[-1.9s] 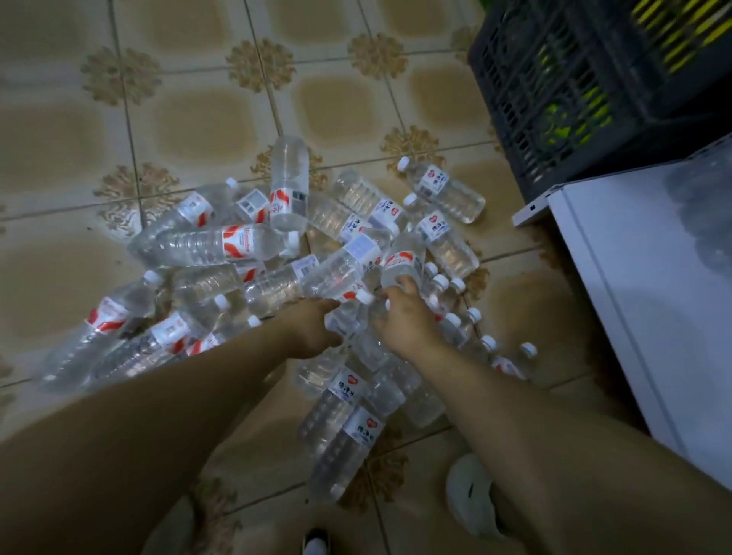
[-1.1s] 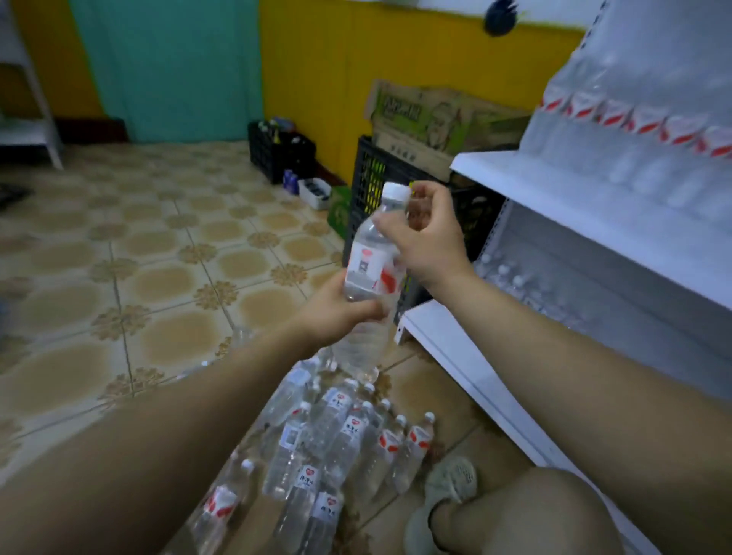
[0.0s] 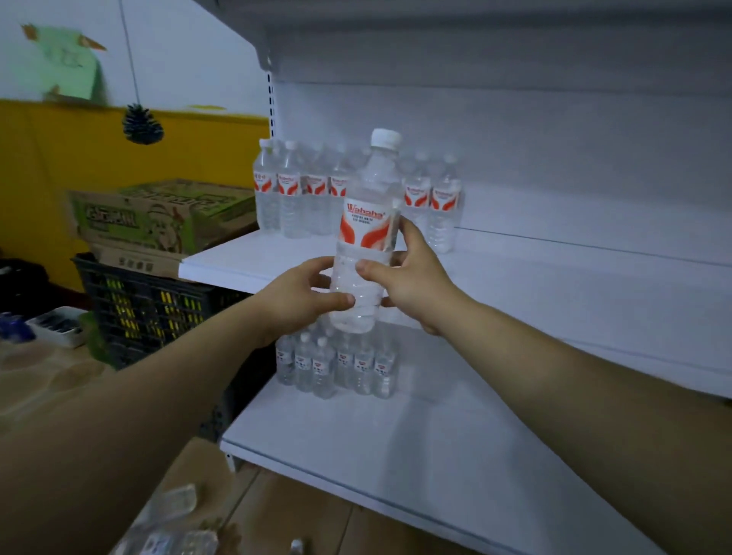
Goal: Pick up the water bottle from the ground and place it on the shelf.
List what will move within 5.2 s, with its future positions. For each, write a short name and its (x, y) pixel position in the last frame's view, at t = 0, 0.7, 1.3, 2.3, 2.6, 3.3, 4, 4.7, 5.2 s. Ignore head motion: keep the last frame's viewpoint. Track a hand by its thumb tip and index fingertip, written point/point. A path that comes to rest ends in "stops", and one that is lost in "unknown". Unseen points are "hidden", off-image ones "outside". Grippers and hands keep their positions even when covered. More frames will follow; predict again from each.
clear water bottle with red-and-white Wahaha label: (366, 232) (335, 202) (314, 191) stops
left hand: (357, 296)/(350, 260) (311, 264)/(296, 254) (308, 264)/(299, 252) (307, 264)/(299, 252) (306, 263)/(297, 252) (134, 388)/(119, 350) outside outside outside
right hand: (354, 263)/(382, 214) (325, 218)/(351, 193) (308, 208)/(329, 180) (307, 218)/(333, 185) (309, 221)/(332, 197) (152, 311)/(188, 277) outside outside outside

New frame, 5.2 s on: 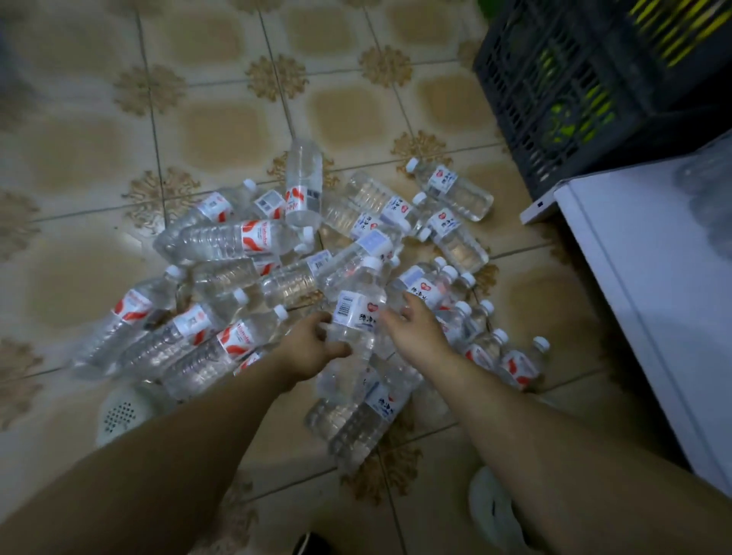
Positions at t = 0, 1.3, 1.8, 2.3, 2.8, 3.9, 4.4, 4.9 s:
clear water bottle with red heart label: (352, 326) hidden outside outside outside outside outside outside
clear water bottle with red-and-white Wahaha label: (518, 368) (518, 368) (518, 368) (518, 368) (518, 368) (518, 368) (518, 368) (499, 379)

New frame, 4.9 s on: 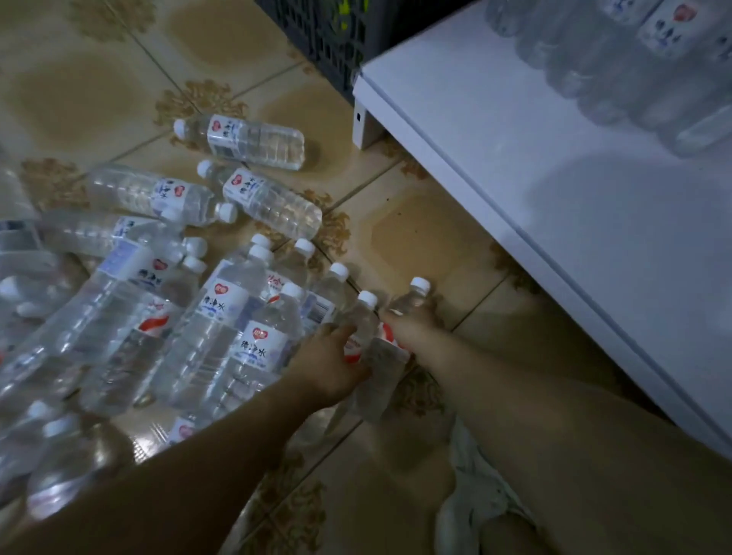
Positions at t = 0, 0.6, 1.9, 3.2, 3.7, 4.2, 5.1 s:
clear water bottle with red-and-white Wahaha label: (389, 349) (449, 242) hidden hidden hidden hidden hidden
left hand: (372, 363)/(355, 320) (435, 350)/(425, 264) unknown
right hand: (384, 313)/(400, 317) (471, 136)/(475, 136) unknown

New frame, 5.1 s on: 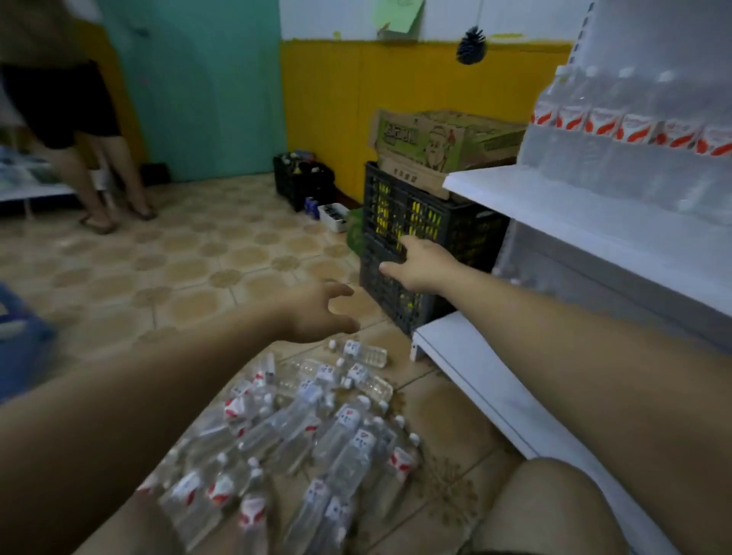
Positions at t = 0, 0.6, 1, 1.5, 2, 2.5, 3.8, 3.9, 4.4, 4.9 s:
clear water bottle with red heart label: (340, 429) (340, 429) (340, 429) (345, 419) (409, 353) (562, 290) (557, 365) (557, 358) (556, 343) (558, 340)
left hand: (363, 323)/(355, 285) (272, 441)/(263, 415) (327, 452)/(314, 437) (344, 443)/(325, 431) (400, 374)/(393, 362) (552, 335)/(552, 305) (516, 394)/(511, 376) (510, 394)/(506, 374) stops
right hand: (378, 259)/(402, 231) (309, 385)/(326, 363) (343, 412)/(360, 405) (346, 407)/(358, 404) (411, 341)/(424, 338) (571, 258)/(575, 255) (546, 369)/(571, 358) (545, 365)/(573, 354) (544, 351)/(573, 339) (549, 348)/(576, 337)

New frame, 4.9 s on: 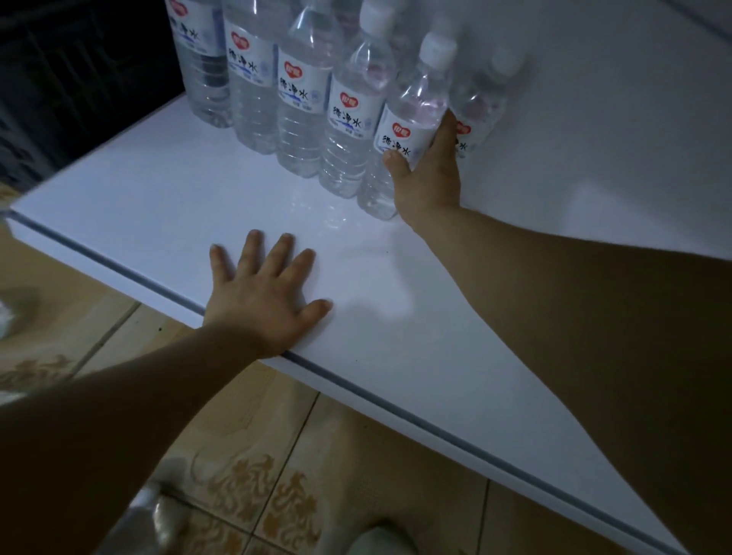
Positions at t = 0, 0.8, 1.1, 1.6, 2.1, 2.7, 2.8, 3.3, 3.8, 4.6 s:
clear water bottle with red heart label: outside outside outside outside hidden hidden hidden hidden hidden (450, 183)
left hand: (329, 295)/(310, 245) outside outside outside unknown
right hand: (388, 155)/(438, 111) outside outside outside unknown

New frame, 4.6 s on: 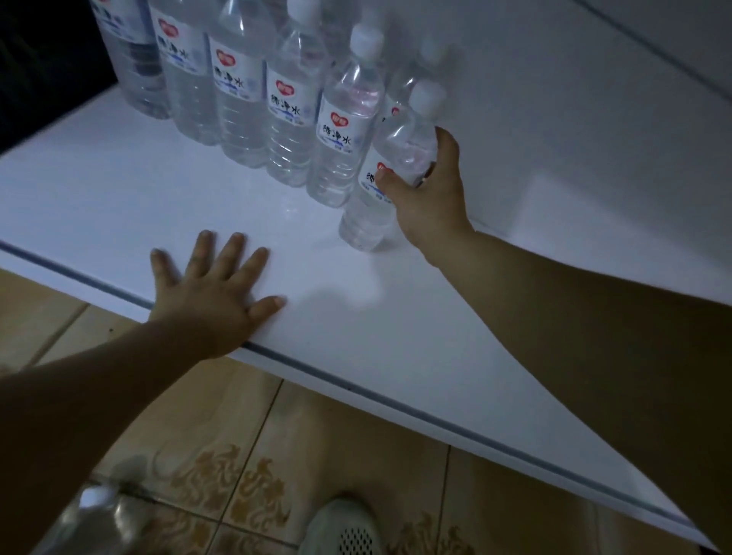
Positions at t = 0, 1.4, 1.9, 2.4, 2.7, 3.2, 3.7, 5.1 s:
clear water bottle with red heart label: (390, 168) (397, 145) stops
left hand: (280, 292)/(265, 237) (94, 450)/(69, 364) unknown
right hand: (378, 172)/(418, 132) (274, 226)/(360, 180) outside outside outside unknown

